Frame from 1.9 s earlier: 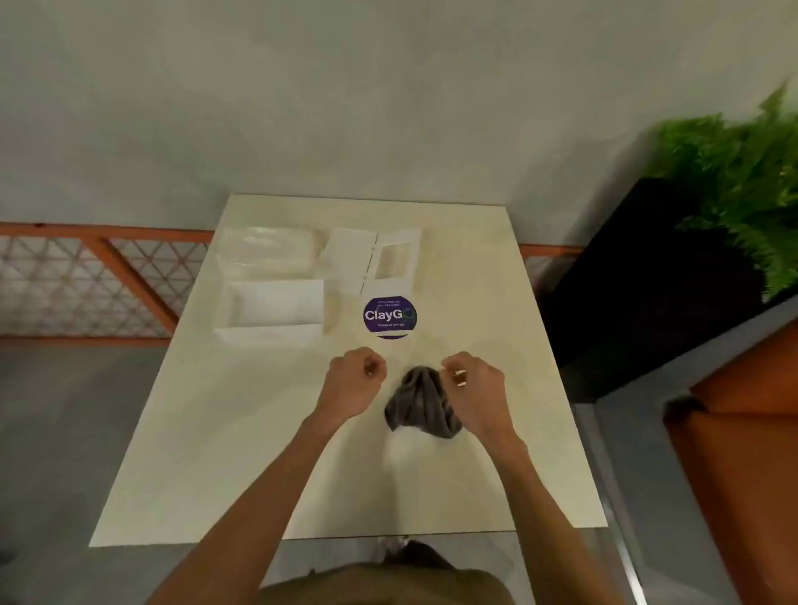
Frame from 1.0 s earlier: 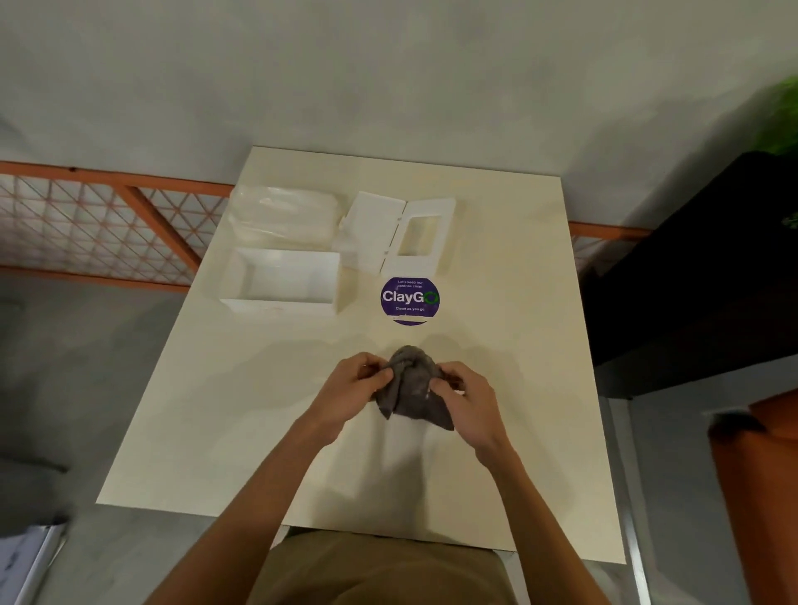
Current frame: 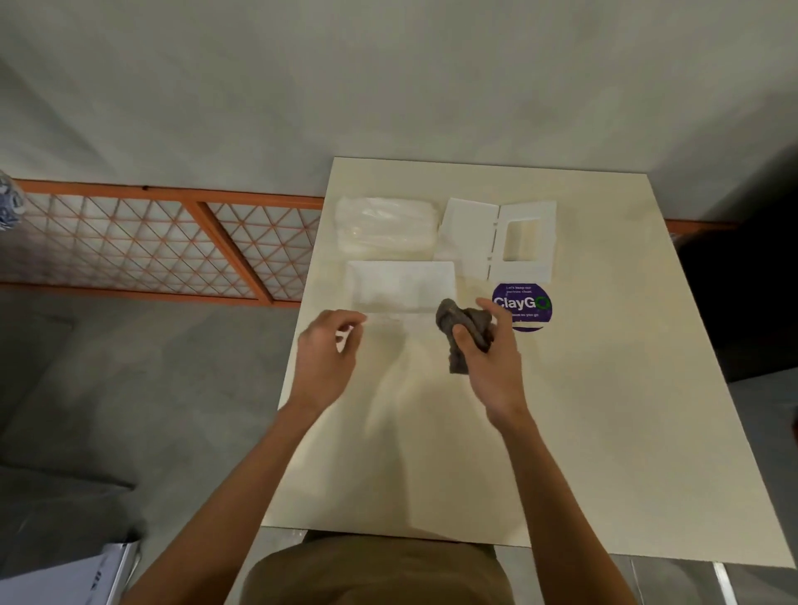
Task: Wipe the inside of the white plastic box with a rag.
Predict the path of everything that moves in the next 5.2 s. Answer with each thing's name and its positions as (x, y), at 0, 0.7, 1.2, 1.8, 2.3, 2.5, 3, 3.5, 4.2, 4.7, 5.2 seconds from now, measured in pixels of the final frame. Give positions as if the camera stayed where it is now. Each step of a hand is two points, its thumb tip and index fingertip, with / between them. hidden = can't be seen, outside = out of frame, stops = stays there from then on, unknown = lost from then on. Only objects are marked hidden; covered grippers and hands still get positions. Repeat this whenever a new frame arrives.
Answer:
dark grey rag: (463, 332) (434, 311) (452, 311) (463, 288) (468, 296) (447, 304) (453, 305) (456, 300) (412, 311) (419, 304) (406, 303)
white plastic box: (400, 291) (399, 290) (404, 323) stops
left hand: (356, 328)/(364, 321) (347, 313)/(350, 317) (347, 309)/(357, 309) (355, 301)/(354, 293) (361, 346)/(347, 309) stops
right hand: (459, 329)/(477, 303) (433, 319)/(430, 307) (450, 316)/(442, 304) (458, 289)/(458, 274) (468, 297)/(471, 287) (445, 314)/(449, 304) (452, 312)/(458, 301) (457, 305)/(465, 304) (416, 308)/(421, 302) (420, 306)/(420, 302) (412, 309)/(403, 304)

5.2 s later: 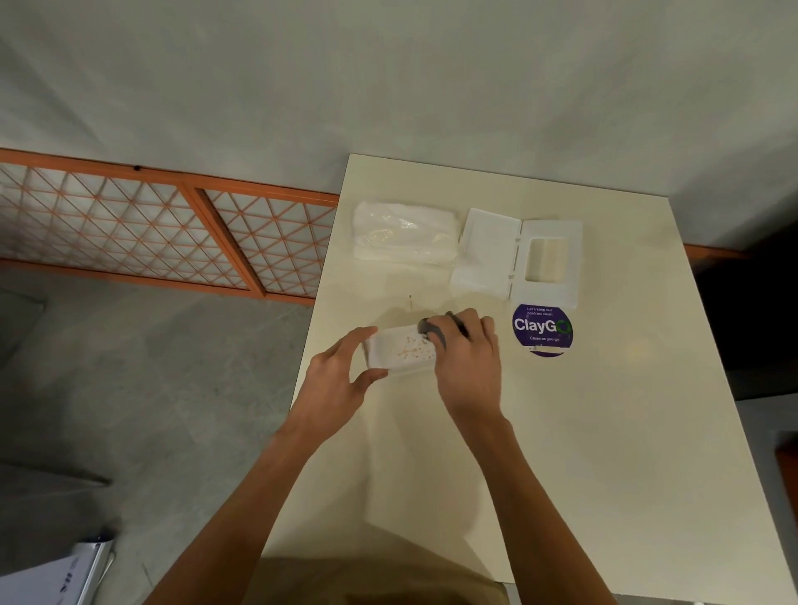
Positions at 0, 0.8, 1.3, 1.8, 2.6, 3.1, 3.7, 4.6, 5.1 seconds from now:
dark grey rag: (436, 329) (430, 330) (407, 333) (412, 330) (495, 330) (416, 353) (436, 343) (398, 352) (401, 344)
left hand: (385, 371)/(372, 331) (386, 371)/(374, 332) (387, 371)/(373, 331) (387, 371)/(374, 331) (395, 385)/(368, 331) (391, 381)/(368, 340) stops
right hand: (442, 335)/(431, 329) (438, 334)/(431, 328) (418, 340)/(409, 334) (426, 341)/(414, 332) (496, 320)/(499, 315) (416, 355)/(415, 347) (440, 343)/(441, 336) (399, 349)/(402, 343) (398, 340)/(404, 338)

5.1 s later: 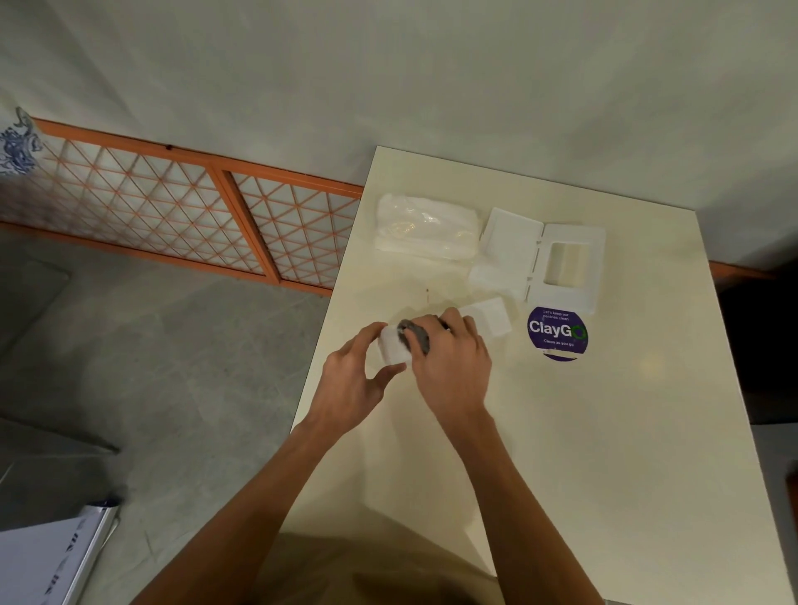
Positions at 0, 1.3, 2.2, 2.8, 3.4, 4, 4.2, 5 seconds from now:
dark grey rag: (416, 334) (468, 334) (472, 327) (415, 334) (464, 322) (395, 339) (394, 356) (503, 346)
left hand: (404, 365)/(383, 327) (403, 365)/(384, 325) (403, 362)/(384, 324) (405, 362)/(388, 324) (405, 361)/(389, 322) (384, 371)/(386, 325) (399, 369)/(390, 333) (445, 347)/(443, 284)
right hand: (415, 330)/(420, 329) (469, 310)/(460, 301) (481, 312)/(472, 300) (427, 338)/(419, 322) (470, 336)/(474, 313) (397, 360)/(390, 329) (404, 340)/(392, 325) (495, 338)/(516, 291)

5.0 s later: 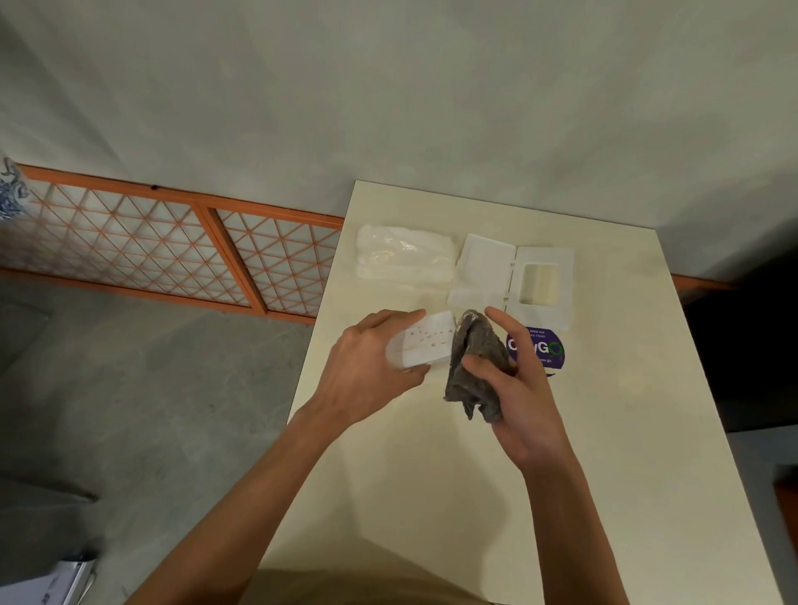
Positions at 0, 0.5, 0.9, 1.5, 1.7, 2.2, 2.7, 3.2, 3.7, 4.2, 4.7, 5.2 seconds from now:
dark grey rag: (476, 364) (509, 337) (445, 323) (446, 321) (411, 340) (440, 335) (447, 323) (438, 318) (452, 319) (449, 317) (472, 321) (489, 357)
left hand: (423, 368)/(417, 308) (417, 374)/(393, 316) (412, 371)/(391, 324) (413, 370)/(385, 329) (408, 369)/(383, 325) (412, 370)/(384, 327) (411, 368)/(384, 327) (410, 366)/(384, 324) (412, 366)/(385, 326) (411, 367)/(385, 326) (412, 381)/(388, 338) (419, 377)/(415, 326)
right hand: (468, 357)/(486, 312) (498, 336)/(518, 322) (430, 334)/(453, 304) (449, 329)/(452, 309) (417, 364)/(411, 332) (439, 338)/(437, 320) (447, 328)/(447, 313) (437, 332)/(437, 317) (451, 320)/(453, 309) (451, 320)/(453, 312) (482, 295)/(482, 304) (504, 333)/(503, 322)

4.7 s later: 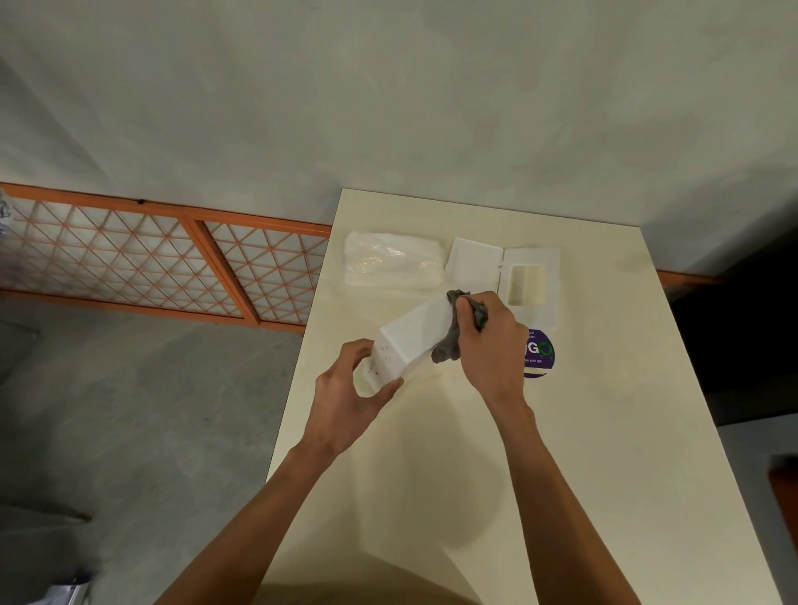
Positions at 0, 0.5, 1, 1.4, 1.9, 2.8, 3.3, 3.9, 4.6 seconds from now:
dark grey rag: (459, 324) (477, 360) (469, 374) (468, 357) (423, 365) (463, 349) (407, 354) (410, 351) (459, 354)
white plastic box: (411, 339) (413, 356) (425, 363) (407, 370) stops
left hand: (401, 386)/(375, 344) (407, 382)/(403, 331) (422, 382)/(414, 338) (372, 409)/(351, 359) (364, 411)/(347, 363) (370, 409)/(355, 364) stops
right hand: (467, 298)/(468, 307) (490, 335)/(488, 324) (478, 356)/(483, 340) (472, 351)/(476, 334) (423, 390)/(419, 351) (475, 343)/(458, 334) (420, 358)/(406, 353) (426, 359)/(412, 351) (466, 367)/(454, 349)

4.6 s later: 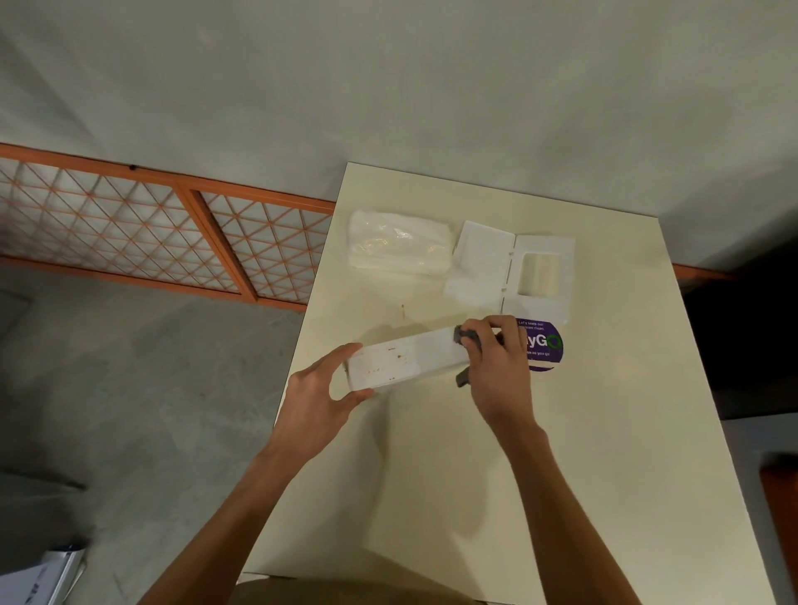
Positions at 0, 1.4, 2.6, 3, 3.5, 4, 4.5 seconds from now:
dark grey rag: (468, 346) (411, 371) (402, 354) (374, 364) (383, 367) (385, 373) (385, 385)
right hand: (474, 359)/(463, 340) (410, 355)/(411, 345) (411, 361)/(403, 350) (376, 364)/(374, 357) (389, 365)/(380, 357) (391, 370)/(379, 365) (392, 379)/(378, 373)

